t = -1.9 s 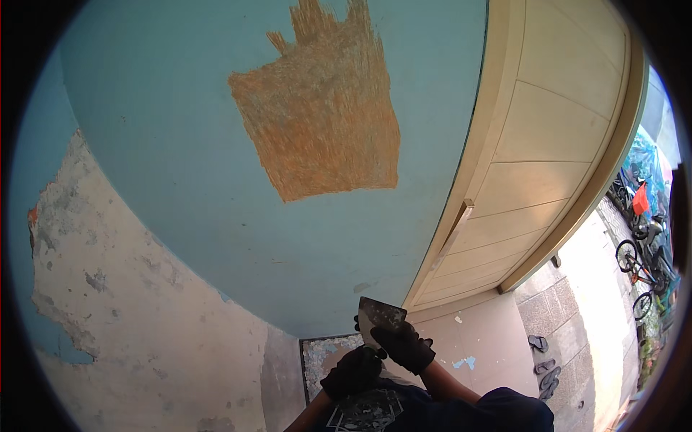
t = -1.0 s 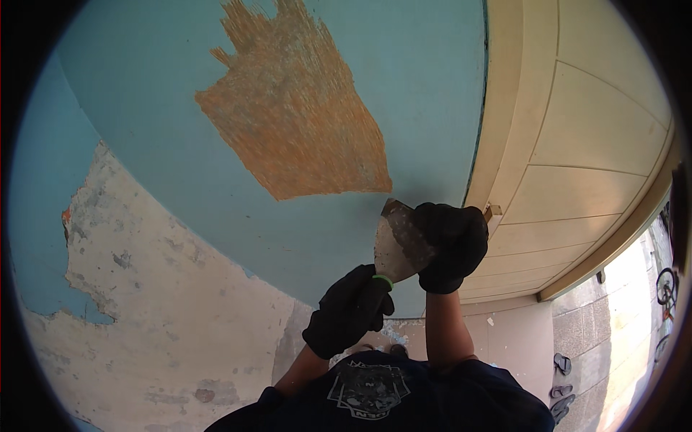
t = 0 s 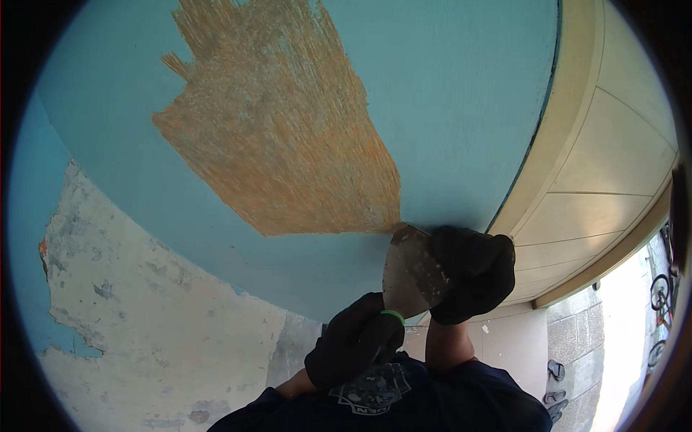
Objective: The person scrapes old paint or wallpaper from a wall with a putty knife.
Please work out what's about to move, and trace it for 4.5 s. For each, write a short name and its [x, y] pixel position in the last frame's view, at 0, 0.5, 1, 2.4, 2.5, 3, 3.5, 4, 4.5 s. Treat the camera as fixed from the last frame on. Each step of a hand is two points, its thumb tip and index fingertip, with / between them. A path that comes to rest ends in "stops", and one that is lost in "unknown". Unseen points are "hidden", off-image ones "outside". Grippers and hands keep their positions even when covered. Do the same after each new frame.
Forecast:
left hand: [392, 323]/[394, 319] [405, 335]/[405, 317] [402, 350]/[407, 327] [412, 341]/[411, 320] [406, 345]/[408, 321] [408, 349]/[412, 338] [392, 332]/[407, 329] [405, 339]/[411, 325] [404, 331]/[409, 314]
right hand: [507, 250]/[480, 270] [517, 247]/[486, 270] [508, 240]/[479, 271] [508, 236]/[481, 265] unknown

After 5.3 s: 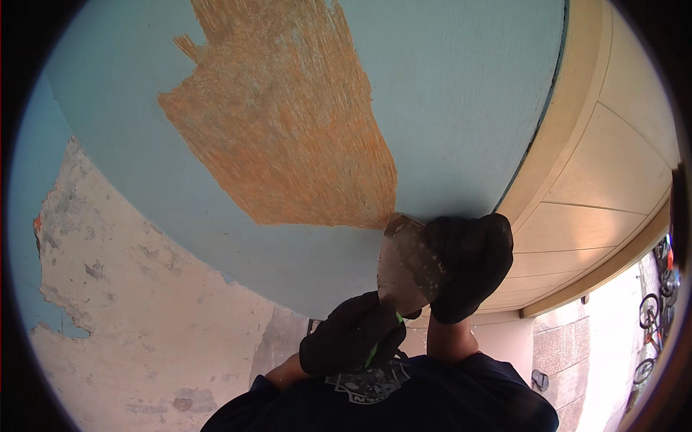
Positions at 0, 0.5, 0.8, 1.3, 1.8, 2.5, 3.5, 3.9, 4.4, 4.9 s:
putty knife with green and black handle: [400, 296] [399, 295] [400, 291] [398, 291] [397, 287] [399, 298] [397, 278] [392, 287] [393, 278] [398, 289]
left hand: [396, 329]/[394, 303] [396, 324]/[396, 301] [395, 332]/[391, 307] [388, 316]/[392, 295] [389, 318]/[391, 296] [387, 324]/[397, 304] [394, 280]/[405, 303] [388, 285]/[400, 308] [390, 280]/[401, 306] [394, 287]/[402, 311]
right hand: [498, 227]/[472, 251] [491, 232]/[466, 253] [495, 231]/[470, 254] [496, 239]/[475, 258] [491, 231]/[472, 254] [494, 233]/[475, 257] [505, 216]/[482, 238] [500, 217]/[475, 235] [502, 212]/[480, 232] [500, 221]/[480, 243]

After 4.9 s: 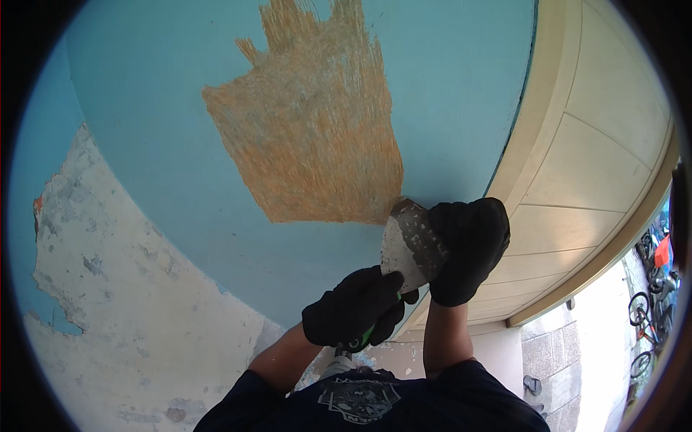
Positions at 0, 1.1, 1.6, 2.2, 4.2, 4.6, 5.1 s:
putty knife with green and black handle: [401, 276] [396, 269] [401, 275] [419, 332] [384, 343] [370, 330] [360, 299]
left hand: [397, 276]/[404, 300] [396, 267]/[402, 290] [399, 282]/[404, 300] [411, 360]/[413, 349] [351, 368]/[363, 367] [332, 357]/[343, 352] [319, 349]/[332, 336]
right hand: [485, 212]/[470, 232] [490, 201]/[471, 220] [488, 223]/[471, 222] [408, 330]/[396, 316] [384, 338]/[378, 325] [438, 322]/[436, 292] [433, 260]/[411, 281]

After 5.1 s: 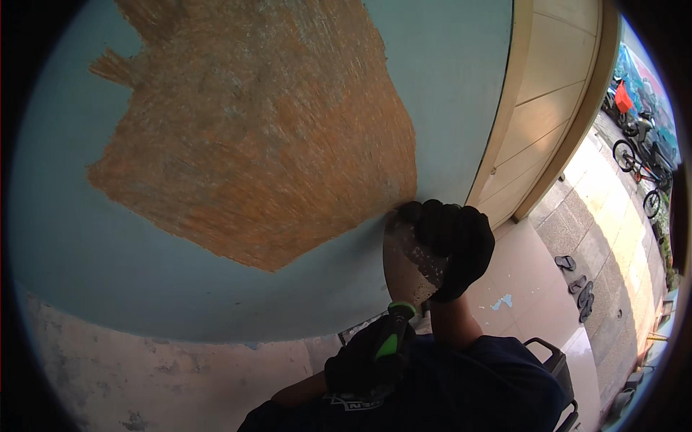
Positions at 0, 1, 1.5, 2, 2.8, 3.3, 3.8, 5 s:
putty knife with green and black handle: [408, 291] [397, 293] [393, 291] [393, 289] [393, 290] [394, 286] [391, 286] [389, 282]
left hand: [392, 355]/[393, 335] [390, 346]/[389, 325] [390, 348]/[385, 322] [395, 346]/[390, 329] [394, 343]/[391, 331] [397, 331]/[395, 327] [396, 329]/[395, 329] [393, 335]/[390, 326]
right hand: [471, 216]/[457, 247] [465, 217]/[447, 252] [429, 225]/[428, 248] [417, 226]/[427, 241] [409, 237]/[413, 234] [402, 235]/[413, 228] [403, 242]/[412, 237] [431, 220]/[423, 244]

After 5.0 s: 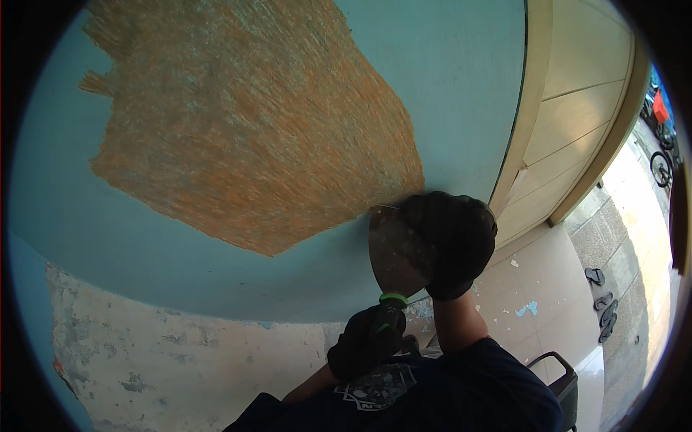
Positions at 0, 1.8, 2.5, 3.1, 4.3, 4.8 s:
putty knife with green and black handle: [397, 282] [395, 292] [391, 284] [390, 288] [390, 293] [381, 313]
left hand: [399, 336]/[398, 326] [390, 340]/[389, 338] [393, 333]/[392, 326] [384, 330]/[388, 332] [380, 343]/[382, 335] [363, 356]/[361, 350]
right hand: [439, 221]/[432, 247] [465, 228]/[444, 253] [424, 231]/[432, 246] [446, 222]/[432, 241] [451, 242]/[442, 251] [446, 323]/[464, 297]

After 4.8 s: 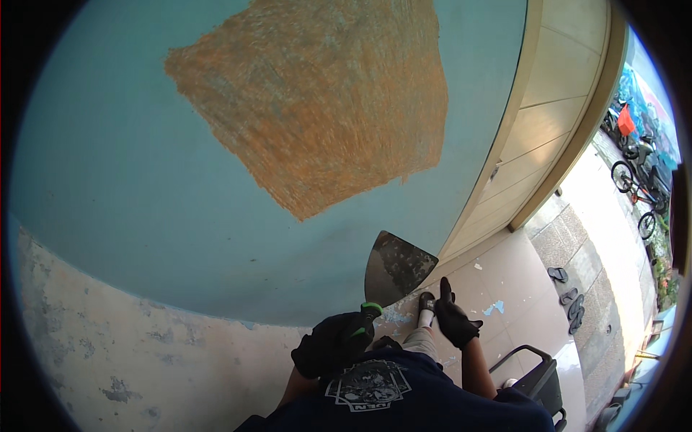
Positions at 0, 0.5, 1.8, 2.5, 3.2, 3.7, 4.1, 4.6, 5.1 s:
putty knife with green and black handle: [382, 294] [384, 314] [419, 253] [419, 245] [418, 247] [416, 246] stops
left hand: [367, 337]/[363, 333] [360, 356]/[360, 345] [417, 270]/[416, 263] [422, 283]/[413, 243] [421, 277]/[415, 248] [418, 275]/[410, 248] [418, 268]/[410, 258] [416, 273]/[408, 244] [414, 278]/[405, 245]
right hand: [434, 308]/[447, 285] [391, 263]/[415, 219] [420, 204]/[420, 202] [416, 197]/[422, 199] [414, 201]/[418, 200] [414, 194]/[415, 194] stops

